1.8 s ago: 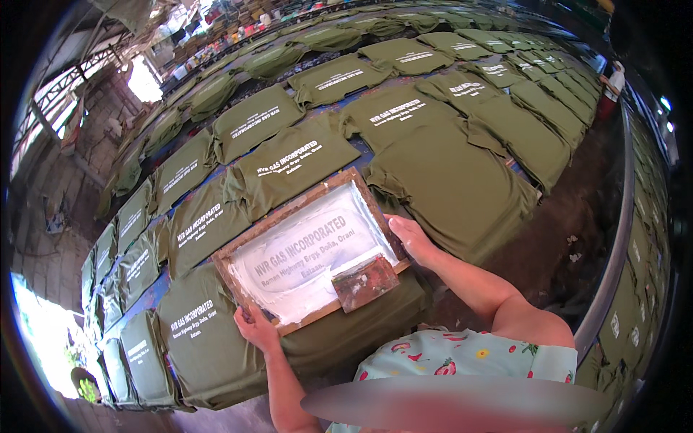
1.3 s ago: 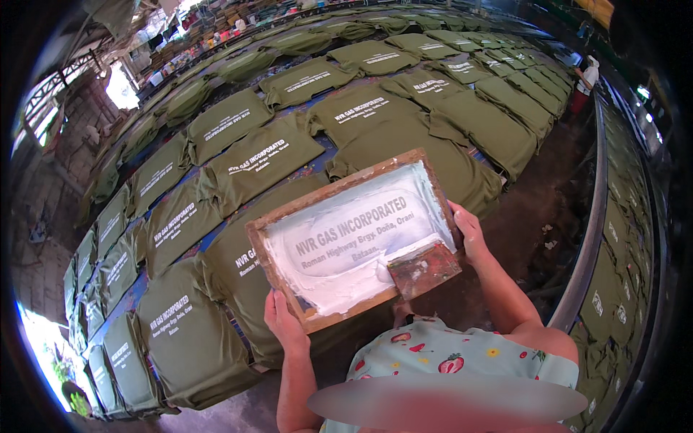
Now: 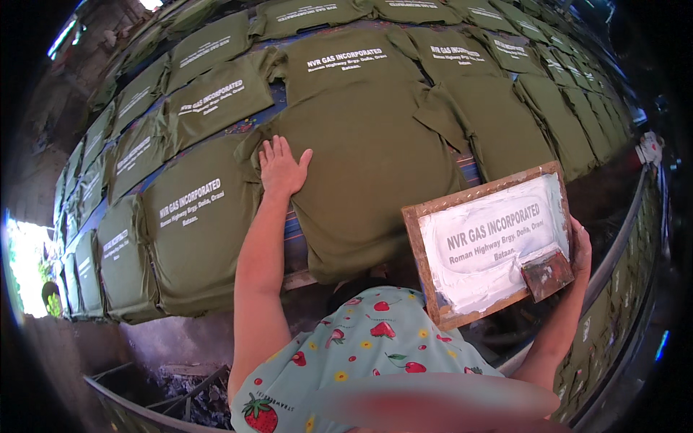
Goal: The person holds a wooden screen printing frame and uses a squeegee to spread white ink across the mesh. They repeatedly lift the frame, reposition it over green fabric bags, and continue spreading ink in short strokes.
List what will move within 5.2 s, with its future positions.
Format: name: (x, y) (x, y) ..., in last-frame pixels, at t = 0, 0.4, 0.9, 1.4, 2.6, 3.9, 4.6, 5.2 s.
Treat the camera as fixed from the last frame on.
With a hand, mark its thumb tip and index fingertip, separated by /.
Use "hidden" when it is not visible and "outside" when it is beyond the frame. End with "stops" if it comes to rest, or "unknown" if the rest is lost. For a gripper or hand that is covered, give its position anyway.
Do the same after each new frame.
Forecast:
wooden screen printing frame: (493, 244) (492, 245) (496, 246) (497, 246) (349, 180) (326, 163) stops
reddish-brown squeegee: (547, 275) (545, 281) (544, 286) (542, 280) (417, 219) (386, 191) stops
left hand: (311, 151)/(280, 135) (341, 159)/(321, 130) (442, 155)/(439, 127) (375, 208)/(372, 178) (278, 223)/(264, 203) (264, 213)/(252, 193) stops
right hand: (583, 225)/(564, 213) (585, 234)/(566, 219) (585, 241)/(569, 226) (580, 237)/(563, 223) (468, 166)/(454, 160) (421, 153)/(417, 141) stops

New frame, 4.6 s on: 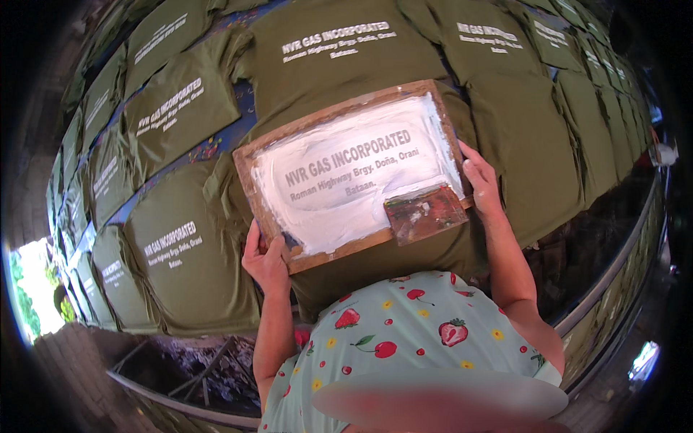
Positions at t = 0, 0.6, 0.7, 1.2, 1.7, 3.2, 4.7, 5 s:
reddish-brown squeegee: (424, 214) (426, 214) (426, 214) (413, 195) (314, 145) (397, 146) (305, 147) (301, 186)
left hand: (280, 238)/(260, 214) (278, 239)/(261, 215) (278, 237)/(261, 214) (281, 229)/(265, 206) (286, 223)/(269, 202) (273, 232)/(253, 219) (272, 225)/(264, 213) (269, 228)/(263, 216)
right hand: (465, 163)/(456, 143) (464, 159)/(460, 145) (465, 180)/(461, 157) (445, 196)/(423, 192) (336, 145)/(314, 143) (432, 143)/(409, 138) (330, 156)/(311, 154) (322, 168)/(306, 173)

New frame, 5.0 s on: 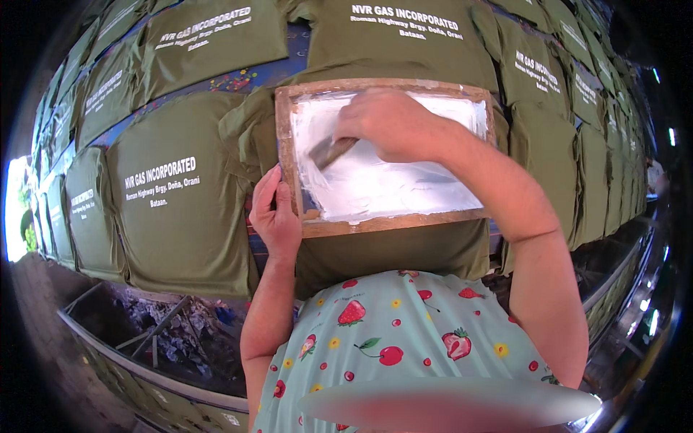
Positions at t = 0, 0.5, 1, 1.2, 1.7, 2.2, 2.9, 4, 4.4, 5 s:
wooden screen printing frame: (387, 156) (382, 157) (380, 151) (378, 149) (377, 157) (380, 163) (378, 163) (460, 228) (502, 247) (575, 221)
reddish-brown squeegee: (336, 147) (439, 159) (445, 201) (448, 209) (453, 209) (453, 209) (453, 217) (471, 273) (493, 287) (564, 261)
left hand: (281, 184)/(278, 170) (268, 188)/(263, 174) (271, 183)/(259, 169) (281, 183)/(261, 168) (279, 188)/(259, 171) (281, 193)/(261, 177) (279, 207)/(247, 197) (351, 223)/(338, 187) (431, 242)/(425, 208) (549, 232)/(542, 201)
right hand: (367, 135)/(349, 135) (455, 150)/(450, 157) (462, 213)/(454, 200) (456, 230)/(453, 206) (458, 44)/(419, 47) (447, 50)/(409, 62) (451, 44)/(411, 56) (538, 280)/(532, 251) (548, 294)/(545, 273) (604, 266)/(599, 245)

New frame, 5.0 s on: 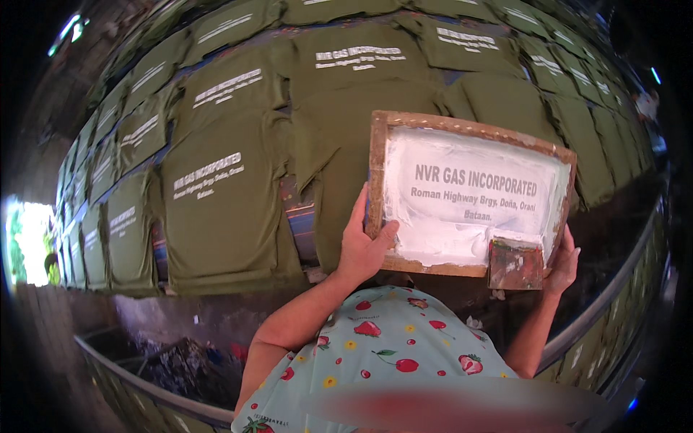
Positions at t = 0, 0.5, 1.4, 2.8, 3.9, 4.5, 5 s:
wooden screen printing frame: (470, 197) (226, 172) (163, 237) (459, 186) (372, 145) (385, 149) (388, 153)
reddish-brown squeegee: (515, 263) (298, 160) (201, 213) (508, 247) (430, 195) (447, 190) (449, 194)
left hand: (391, 222)/(366, 186) (200, 295)/(188, 287) (182, 338)/(182, 336) (377, 212)/(363, 184) (270, 225)/(250, 203) (307, 215)/(286, 193) (317, 208)/(299, 185)
right hand: (580, 250)/(562, 222) (405, 155)/(401, 131) (390, 124)/(398, 100) (566, 223)/(549, 202) (488, 161)/(458, 144) (487, 158)/(472, 141) (486, 158)/(478, 147)

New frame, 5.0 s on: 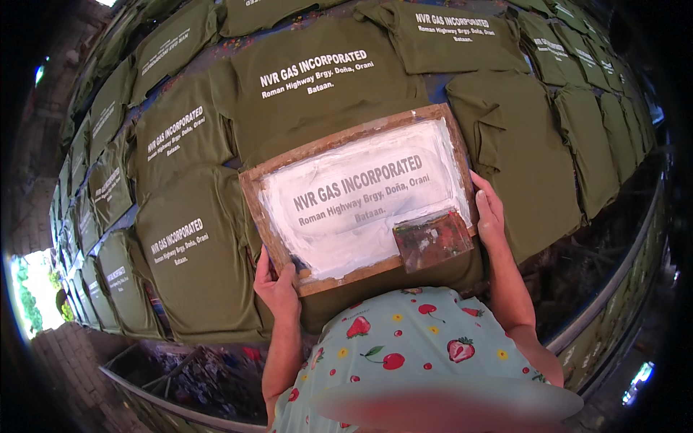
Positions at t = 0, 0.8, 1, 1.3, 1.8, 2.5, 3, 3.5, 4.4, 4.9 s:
wooden screen printing frame: (360, 198) (371, 189) (370, 181) (371, 181) (359, 198) (358, 198) (359, 197) (360, 198) (360, 199) (356, 205)
reddish-brown squeegee: (432, 239) (437, 228) (437, 228) (437, 228) (432, 233) (430, 238) (430, 237) (429, 237) (359, 208) (326, 199)
left hand: (290, 266)/(269, 242) (264, 236)/(245, 217) (243, 223)/(229, 210) (222, 243)/(203, 236) (289, 249)/(266, 233) (284, 257)/(263, 237) (286, 256)/(264, 235) (285, 255)/(265, 234) (290, 245)/(271, 228) (285, 245)/(271, 232)
right hand: (478, 190)/(469, 172) (481, 181)/(475, 165) (482, 178)/(476, 162) (481, 177)/(477, 161) (473, 184)/(467, 168) (471, 189)/(467, 172) (472, 189)/(468, 171) (476, 195)/(475, 177) (381, 213)/(361, 206) (349, 208)/(319, 204)

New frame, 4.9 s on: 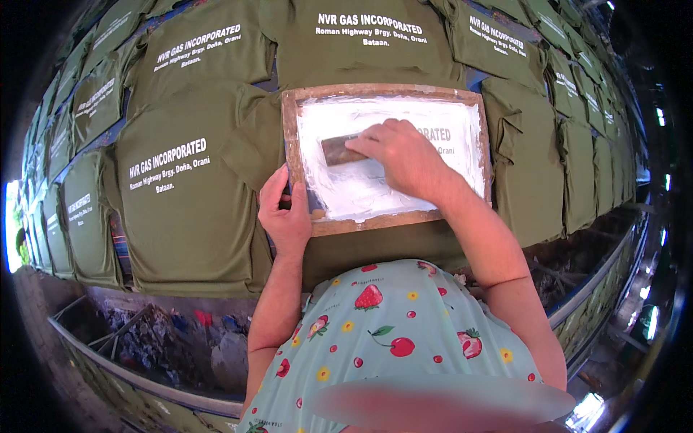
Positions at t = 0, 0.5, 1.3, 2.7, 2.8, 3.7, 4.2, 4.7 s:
reddish-brown squeegee: (351, 148) (396, 172) (424, 129) (358, 132) (339, 152) (342, 151) (427, 168) (430, 199)
left hand: (299, 185)/(287, 168) (296, 185)/(283, 168) (281, 191)/(270, 175) (284, 186)/(282, 168) (285, 186)/(282, 167) (280, 188)/(275, 169) (280, 189)/(269, 175) (276, 183)/(266, 169)
right hand: (384, 158)/(356, 146) (431, 172)/(406, 162) (464, 136)/(445, 124) (379, 159)/(371, 133) (365, 175)/(352, 150) (377, 131)/(358, 134) (459, 156)/(449, 159) (460, 210)/(450, 199)

